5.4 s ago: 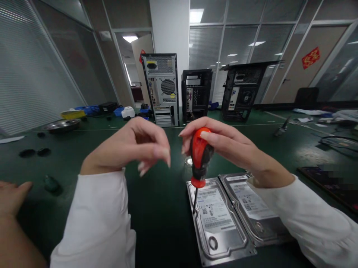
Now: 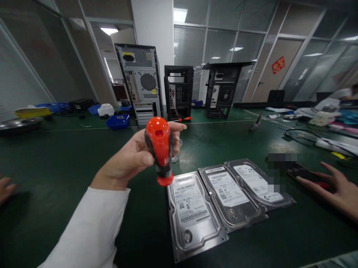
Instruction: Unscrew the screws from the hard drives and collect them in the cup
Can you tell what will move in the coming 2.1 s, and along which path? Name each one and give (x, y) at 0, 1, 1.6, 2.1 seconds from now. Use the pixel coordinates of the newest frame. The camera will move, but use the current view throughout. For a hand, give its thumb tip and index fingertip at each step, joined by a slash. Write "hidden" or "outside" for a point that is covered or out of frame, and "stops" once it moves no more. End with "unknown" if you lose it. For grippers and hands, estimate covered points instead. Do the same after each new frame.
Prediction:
red and black screwdriver: (162, 156) (163, 161) (155, 159) (163, 160)
left hand: (147, 160)/(176, 129) (152, 164)/(182, 123) (135, 151)/(170, 144) (174, 154)/(173, 156)
right hand: (302, 177)/(322, 164) (230, 136)/(214, 115) (138, 136)/(116, 129) (131, 129)/(140, 148)

